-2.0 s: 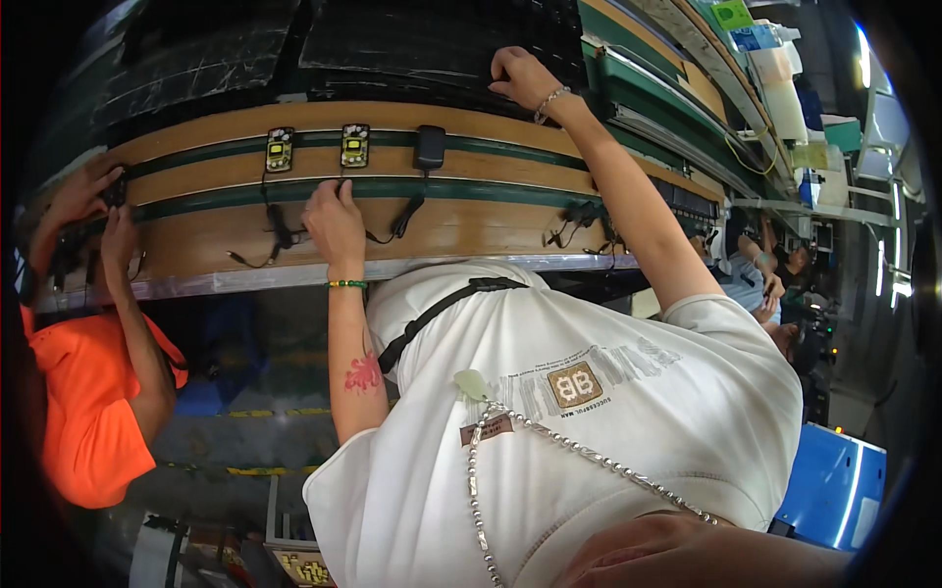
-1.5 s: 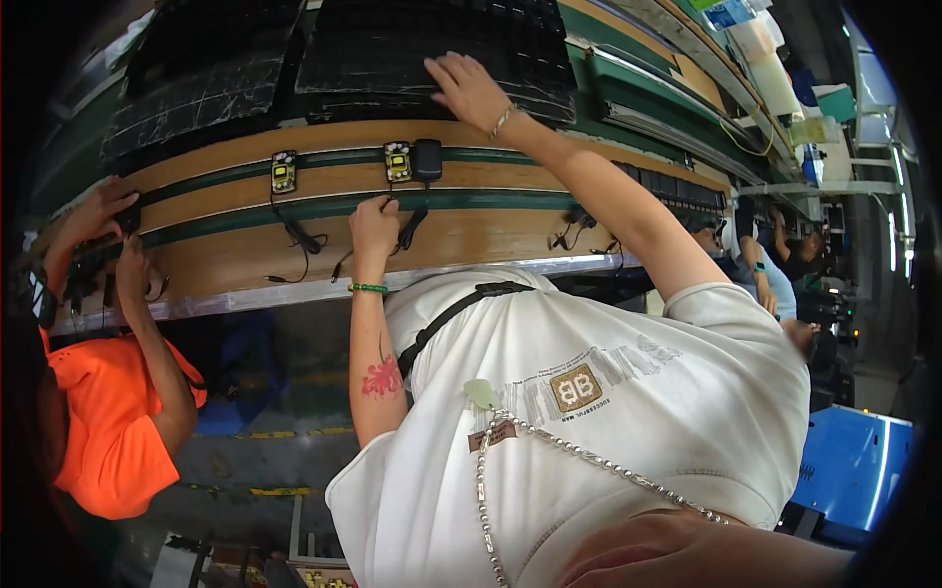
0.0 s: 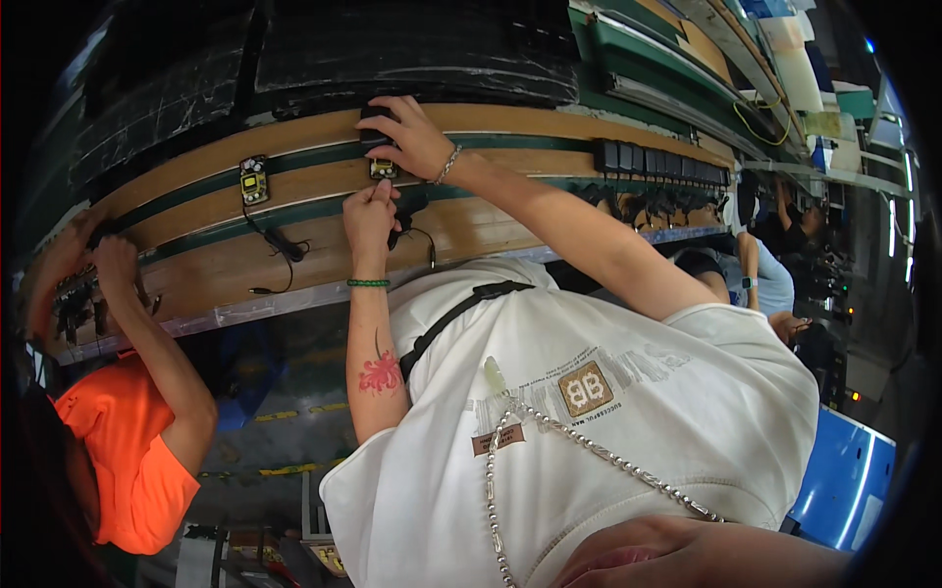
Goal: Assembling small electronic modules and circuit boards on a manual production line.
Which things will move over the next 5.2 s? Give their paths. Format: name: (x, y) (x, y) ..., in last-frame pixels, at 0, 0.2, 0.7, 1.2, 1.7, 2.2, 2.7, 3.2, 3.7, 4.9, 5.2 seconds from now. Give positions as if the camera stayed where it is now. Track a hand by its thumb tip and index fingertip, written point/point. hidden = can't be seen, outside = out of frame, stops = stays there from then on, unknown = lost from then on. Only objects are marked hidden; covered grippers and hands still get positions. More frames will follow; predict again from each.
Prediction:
power adapter base with circuit board and cable: (383, 159) (382, 154) (385, 155) (373, 164) (405, 151) stops
power adapter base with circuit board and cable: (253, 179) (253, 179) (253, 179) (253, 179) (249, 177) (371, 154) (379, 153) (369, 166) stops
black plastic adapter cover: (377, 125) (375, 121) (388, 144) (378, 153) hidden hidden hidden hidden hidden hidden hidden
left hand: (385, 178)/(395, 192) (384, 177)/(394, 193) (387, 178)/(400, 186) (375, 173)/(397, 185) (251, 169)/(242, 183) (367, 185)/(346, 177) (367, 192)/(379, 192) (365, 198)/(359, 187) (368, 205)/(380, 205) (374, 187)/(386, 192) (373, 190)/(385, 193)
right hand: (372, 152)/(361, 123) (372, 151)/(360, 121) (393, 173)/(382, 128) (392, 167)/(396, 148) (457, 98)/(453, 73) (511, 60)/(506, 40) (457, 54)/(454, 24) (374, 142)/(354, 101) (368, 155)/(352, 124) unknown

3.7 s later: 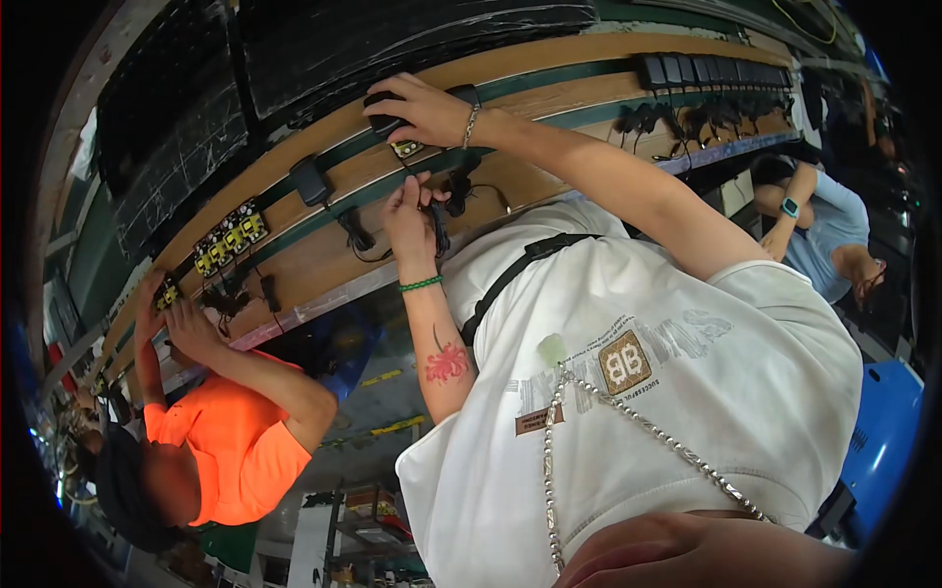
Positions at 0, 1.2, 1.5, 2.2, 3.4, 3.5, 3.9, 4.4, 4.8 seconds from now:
power adapter base with circuit board and cable: (405, 141) (402, 143) (401, 144) (410, 130) (426, 123) stops
black power adapter with cable: (311, 181) (311, 181) (311, 181) (311, 181) (368, 141) (387, 134) (404, 140) (404, 140) hidden
power adapter base with circuit board and cable: (250, 222) (250, 222) (250, 222) (250, 222) (250, 222) (250, 222) (250, 222) (382, 153) (425, 127)
power adapter base with circuit board and cable: (234, 237) (234, 237) (234, 237) (234, 237) (234, 237) (234, 237) (234, 237) (354, 168) (396, 140)
power adapter base with circuit board and cable: (218, 250) (218, 250) (218, 250) (218, 250) (218, 250) (218, 250) (218, 250) (328, 181) (368, 153)
power adapter base with circuit board and cable: (203, 262) (203, 262) (203, 262) (203, 262) (203, 262) (203, 262) (205, 271) (305, 192) (339, 166)
black plastic adapter cover: (387, 113) (385, 115) (385, 116) (403, 130) hidden hidden hidden hidden hidden
left hand: (411, 181)/(423, 178) (411, 164)/(425, 165) (411, 167)/(424, 166) (412, 160)/(427, 162) (372, 144)/(358, 151) (393, 138)/(379, 141) (208, 254)/(205, 271) (327, 183)/(313, 190) (424, 186)/(409, 179)

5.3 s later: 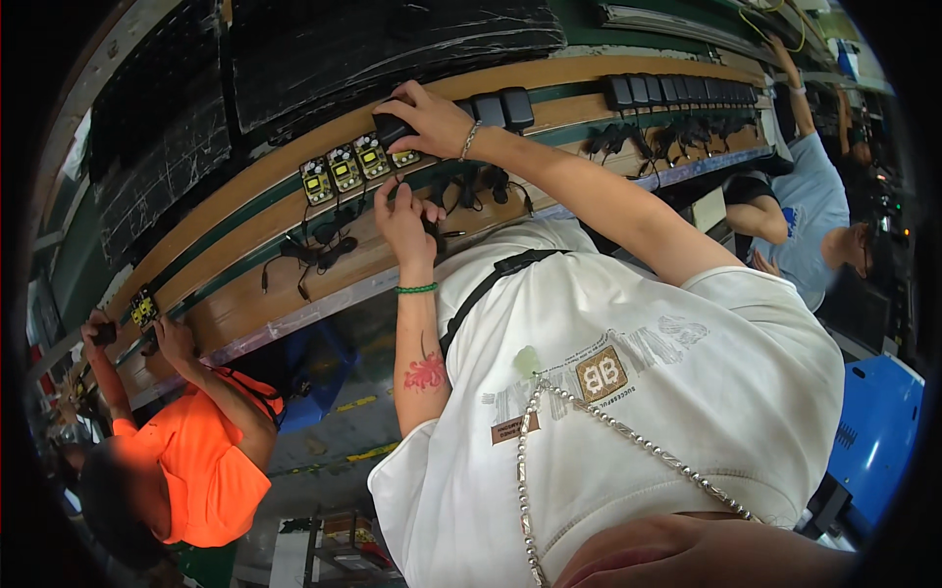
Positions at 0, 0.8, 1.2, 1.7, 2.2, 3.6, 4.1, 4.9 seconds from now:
black plastic adapter cover: (393, 126) (390, 122) (393, 124) (402, 141) (409, 137) hidden hidden hidden
black plastic adapter cover: hidden hidden hidden hidden hidden hidden (367, 108) (362, 130)
left hand: (406, 185)/(407, 178) (409, 171)/(425, 177) (410, 171)/(425, 181) (415, 165)/(429, 174) (416, 163)/(436, 163) (378, 192)/(385, 182) (378, 194)/(377, 181) (385, 180)/(402, 188)
right hand: (398, 146)/(379, 110) (396, 148)/(374, 123) (398, 146)/(376, 123) (409, 158)/(379, 126) (424, 151)/(397, 121) (393, 49)/(377, 12) (382, 113)/(352, 71) (377, 149)/(345, 110)

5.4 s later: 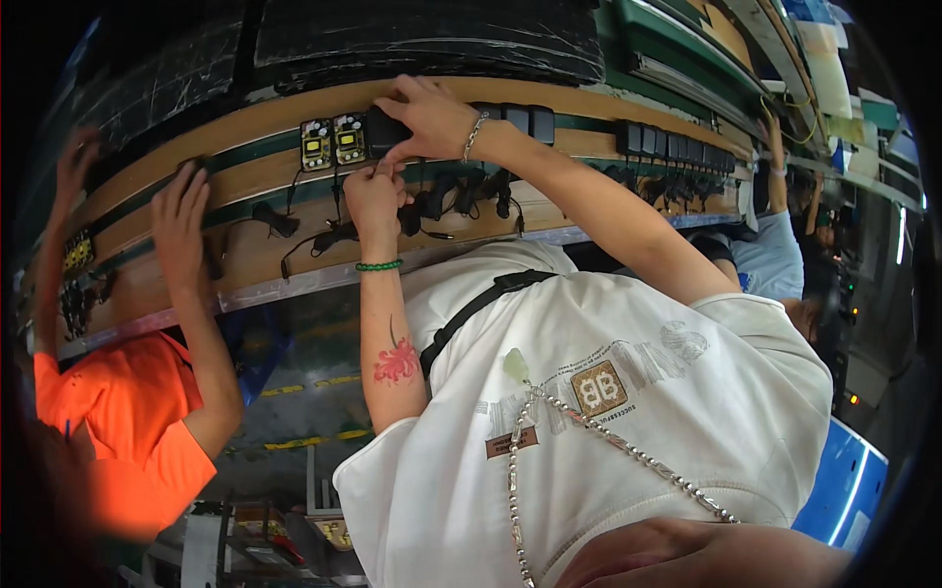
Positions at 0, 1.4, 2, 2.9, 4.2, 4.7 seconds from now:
black plastic adapter cover: hidden outside (411, 16) (344, 114) (357, 135) (355, 130)
left hand: (385, 164)/(400, 173) (351, 192)/(335, 191) (347, 188)/(350, 176) (360, 168)/(377, 180) (349, 147)/(371, 171) (353, 156)/(368, 175)
right hand: (391, 143)/(377, 89) outside (405, 38)/outside (348, 140)/(328, 94) (361, 158)/(372, 132) (370, 151)/(373, 133)

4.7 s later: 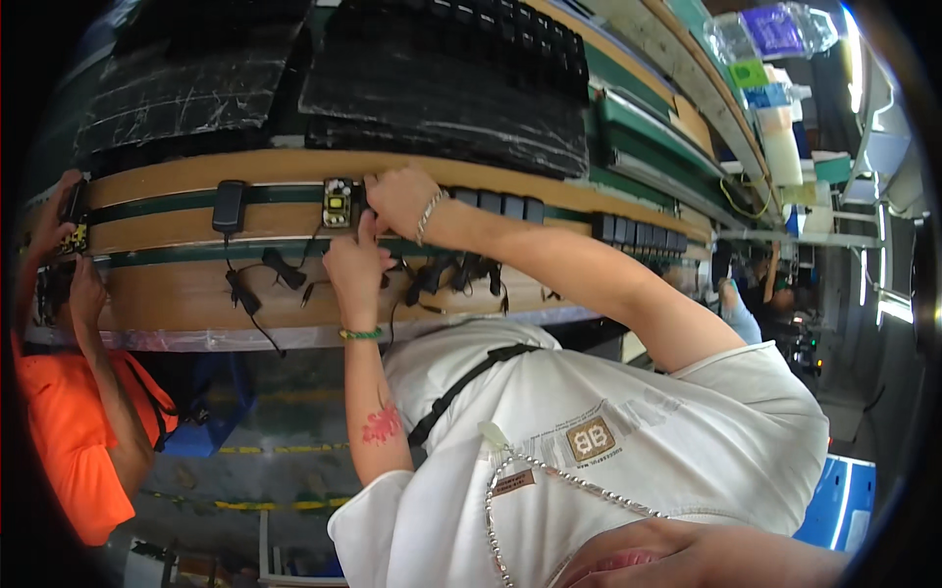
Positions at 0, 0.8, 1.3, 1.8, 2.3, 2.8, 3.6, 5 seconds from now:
black power adapter with cable: (228, 206) (228, 206) (228, 206) (228, 206) (228, 206) (228, 206) (238, 196) (417, 207)
black plastic adapter cover: hidden hidden (341, 171) (339, 175) (338, 179) (343, 199) (344, 200) hidden
left hand: (366, 219)/(375, 240) (336, 250)/(337, 239) (342, 241)/(352, 242) (343, 229)/(355, 244) (341, 230)/(349, 247) (336, 229)/(345, 240) (227, 191)/(220, 215) (434, 209)/(395, 215)
right hand: (380, 217)/(385, 201) (367, 104)/(368, 74) (335, 203)/(352, 168) (333, 206)/(354, 174) (329, 208)/(352, 183) (342, 211)/(348, 185) (350, 216)/(349, 185) (445, 229)/(442, 213)

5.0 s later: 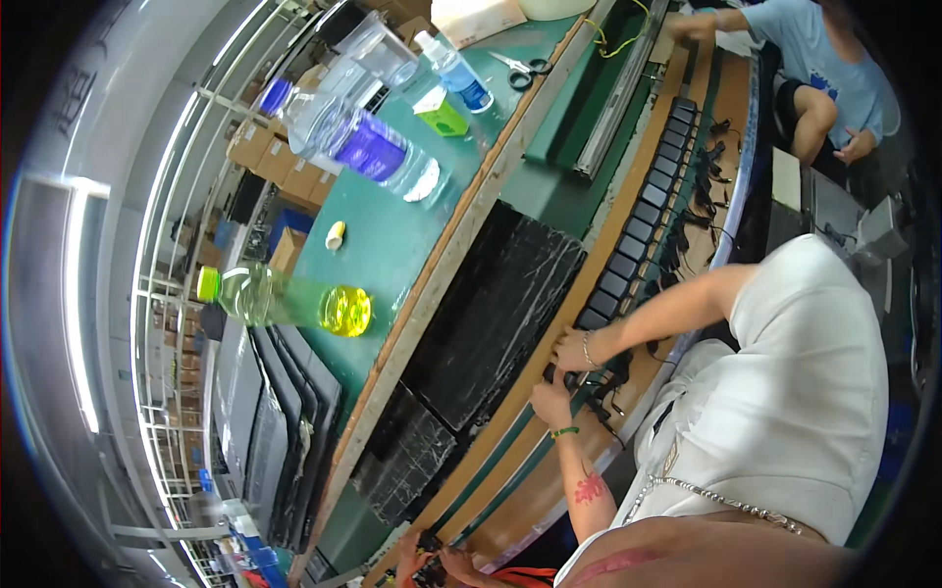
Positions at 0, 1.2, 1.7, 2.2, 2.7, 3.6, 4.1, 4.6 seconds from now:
black power adapter with cable: (555, 373) (625, 209) hidden hidden hidden hidden hidden hidden
black power adapter with cable: hidden hidden hidden hidden hidden (437, 519) (437, 519) (512, 424)
left hand: (558, 370)/(551, 392) (598, 438)/(603, 439) (599, 430)/(607, 434) (603, 429)/(610, 430) (618, 422)/(625, 423) (538, 480)/(542, 487) stops
right hand: (578, 365)/(568, 359) (631, 223)/(629, 195) (586, 141)/(577, 133) (509, 101)/(504, 90) (575, 210)/(580, 241) (538, 393)/(555, 386) (534, 393)/(542, 382) (520, 447)/(487, 433)

